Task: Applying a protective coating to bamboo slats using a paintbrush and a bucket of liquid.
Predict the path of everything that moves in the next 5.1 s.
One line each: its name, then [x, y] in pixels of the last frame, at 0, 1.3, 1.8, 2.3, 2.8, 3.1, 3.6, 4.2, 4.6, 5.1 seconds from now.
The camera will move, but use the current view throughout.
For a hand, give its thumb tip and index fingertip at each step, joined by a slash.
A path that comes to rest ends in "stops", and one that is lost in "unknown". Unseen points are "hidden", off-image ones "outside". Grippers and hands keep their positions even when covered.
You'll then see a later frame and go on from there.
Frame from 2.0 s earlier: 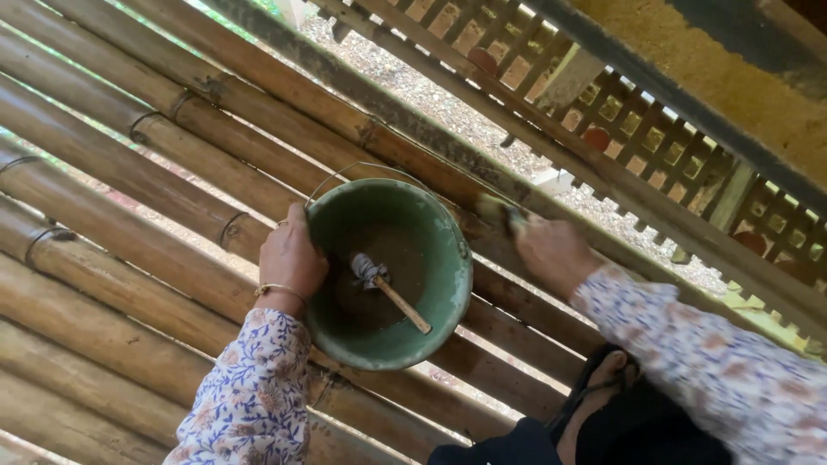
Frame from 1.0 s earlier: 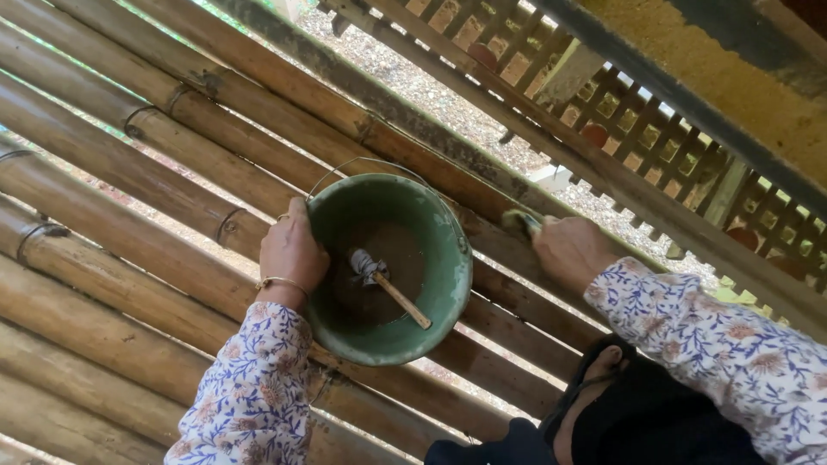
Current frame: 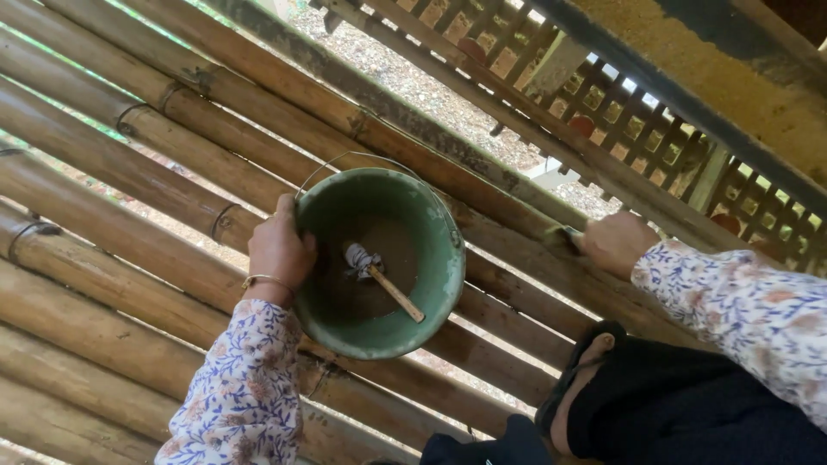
green plastic bucket: [377, 262] [417, 289] [417, 292] [419, 292] [416, 292] [417, 292] stops
paintbrush with pale bristles: [567, 238] [500, 266] [503, 173] [490, 188] [491, 198] [503, 192] [478, 172] [486, 200] [480, 194] [510, 209]
left hand: [310, 235]/[299, 212] [355, 249]/[346, 234] stops
right hand: [589, 245]/[604, 252] [555, 272]/[540, 275] [528, 195]/[523, 201] [522, 210]/[507, 210] [524, 225]/[532, 227] [527, 216]/[538, 220] [518, 207]/[526, 215] [515, 228]/[525, 224] [511, 211]/[521, 215] [542, 231]/[559, 237]

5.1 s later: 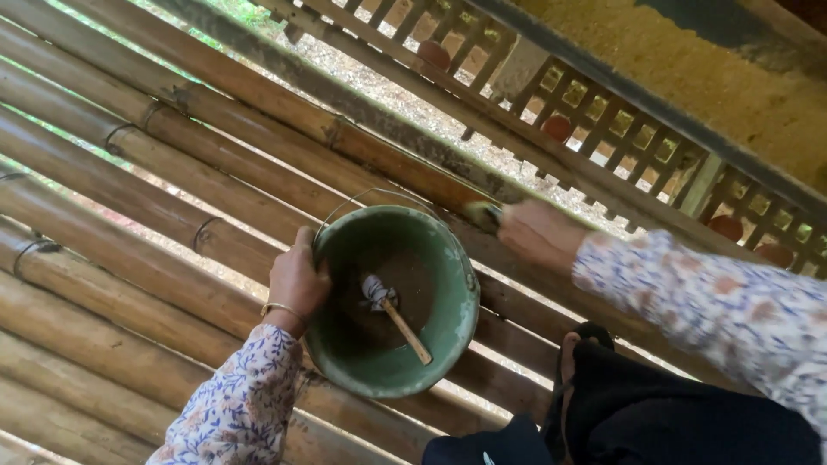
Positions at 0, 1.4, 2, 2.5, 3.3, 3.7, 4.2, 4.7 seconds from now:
paintbrush with pale bristles: [488, 214] [471, 201] [455, 190] [436, 179] [470, 193] [441, 181] [430, 164] [521, 200]
right hand: [521, 238]/[540, 243] [496, 207]/[507, 210] [482, 201]/[492, 208] [460, 196]/[468, 203] [496, 199]/[507, 219] [467, 192]/[479, 210] [451, 178]/[461, 190] [562, 226]/[570, 235]

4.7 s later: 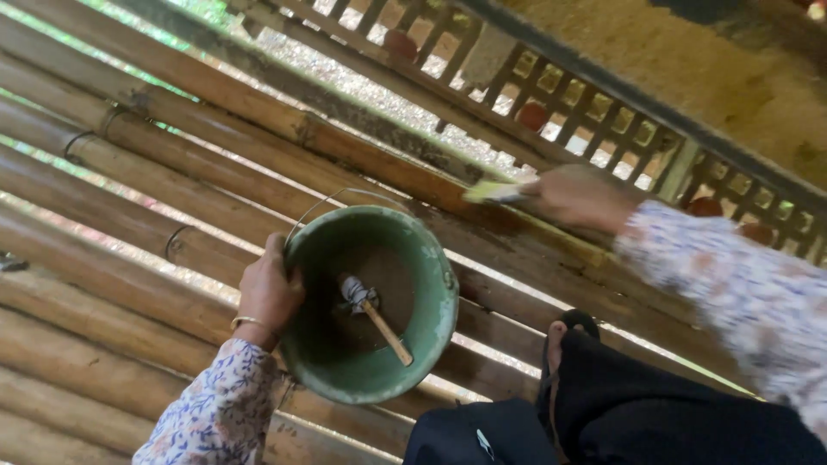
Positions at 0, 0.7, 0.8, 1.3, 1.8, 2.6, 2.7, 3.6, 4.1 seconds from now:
green plastic bucket: [368, 304] [368, 304] [367, 306] [366, 303] [365, 306] [366, 306] [365, 305] [371, 312] [376, 320]
paintbrush with pale bristles: [498, 192] [545, 221] [508, 200] [491, 193] [490, 200] [567, 242] [534, 219] [555, 243] [481, 205]
left hand: [300, 270]/[289, 254] [301, 270]/[290, 254] [302, 270]/[290, 254] [300, 269]/[290, 252] [300, 271]/[289, 252] [300, 271]/[288, 253] [301, 269]/[287, 252] [307, 272]/[297, 255] [316, 276]/[310, 256]
right hand: [539, 218]/[548, 227] [547, 224]/[558, 226] [537, 225]/[548, 223] [515, 232]/[530, 226] [514, 216]/[527, 225] [600, 258]/[609, 251] [586, 247]/[593, 241] [580, 262]/[595, 265] [517, 221]/[531, 211]

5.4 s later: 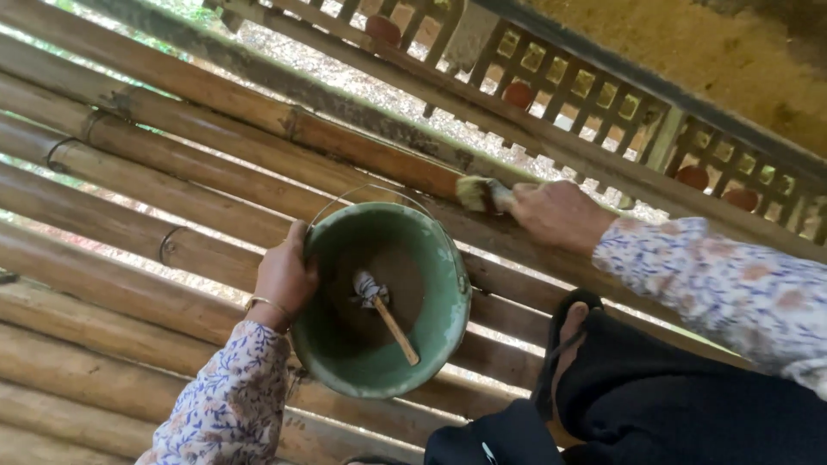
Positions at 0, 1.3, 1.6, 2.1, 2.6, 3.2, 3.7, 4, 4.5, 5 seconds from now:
green plastic bucket: [380, 300] [436, 315] [451, 329] [455, 326] [451, 330] [491, 323] [423, 317] [420, 310] stops
paintbrush with pale bristles: [488, 195] [483, 298] [521, 320] [510, 208] [496, 206] [532, 217] [542, 227] [484, 198] [478, 204] [474, 201]
left hand: [317, 258]/[311, 238] [375, 289]/[359, 274] [387, 299]/[375, 282] [392, 299]/[376, 285] [385, 302]/[372, 288] [420, 310]/[411, 292] [358, 301]/[340, 287] [359, 292]/[342, 272] stops
right hand: [521, 214]/[528, 212] [506, 326]/[514, 326] [586, 335]/[551, 313] [546, 230]/[548, 236] [534, 233]/[519, 214] [561, 229]/[561, 235] [567, 257]/[574, 262] [512, 216]/[511, 212] [503, 231]/[510, 224] [512, 223]/[507, 218]

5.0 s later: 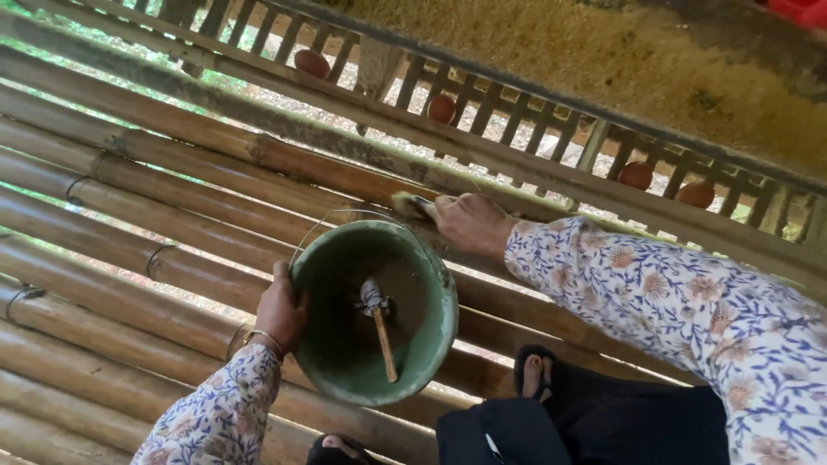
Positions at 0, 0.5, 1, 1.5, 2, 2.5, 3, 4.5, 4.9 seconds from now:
paintbrush with pale bristles: [416, 205] [460, 214] [490, 218] [452, 215] [518, 232] [523, 230] [538, 228] [510, 228] [485, 211]
right hand: [455, 225]/[451, 220] [481, 243]/[495, 254] [506, 239]/[517, 245] [478, 223]/[482, 224] [530, 257]/[529, 256] [542, 238]/[541, 249] [535, 232]/[542, 257] [532, 267]/[536, 273] [524, 243]/[509, 229]

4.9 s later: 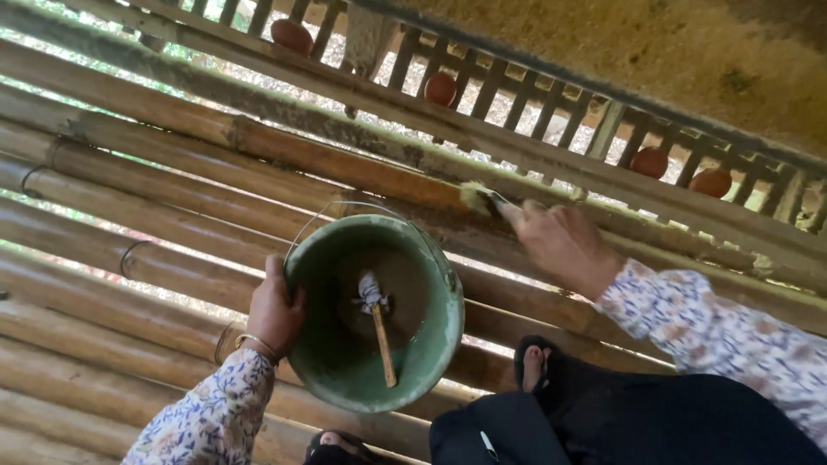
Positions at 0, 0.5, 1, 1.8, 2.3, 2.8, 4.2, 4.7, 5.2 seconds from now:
green plastic bucket: [373, 313] [372, 312] [373, 312] [374, 312] [399, 309] [412, 311] [402, 311] [387, 310] [372, 312]
paintbrush with pale bristles: [487, 201] [499, 223] [489, 208] [505, 220] [562, 237] [568, 221] [452, 291] [452, 198] [507, 209]
left hand: [306, 290]/[290, 273] [306, 288]/[289, 270] [305, 288]/[291, 271] [310, 286]/[294, 269] [334, 277]/[326, 255] [350, 274]/[342, 256] [349, 269]/[343, 244] [317, 288]/[309, 260] [306, 294]/[294, 266]
right hand: [529, 236]/[513, 220] [531, 249]/[528, 250] [522, 236]/[520, 232] [546, 252]/[545, 249] [597, 264]/[607, 269] [581, 255]/[597, 268] [508, 323]/[505, 316] [503, 212]/[508, 227] [524, 228]/[537, 234]

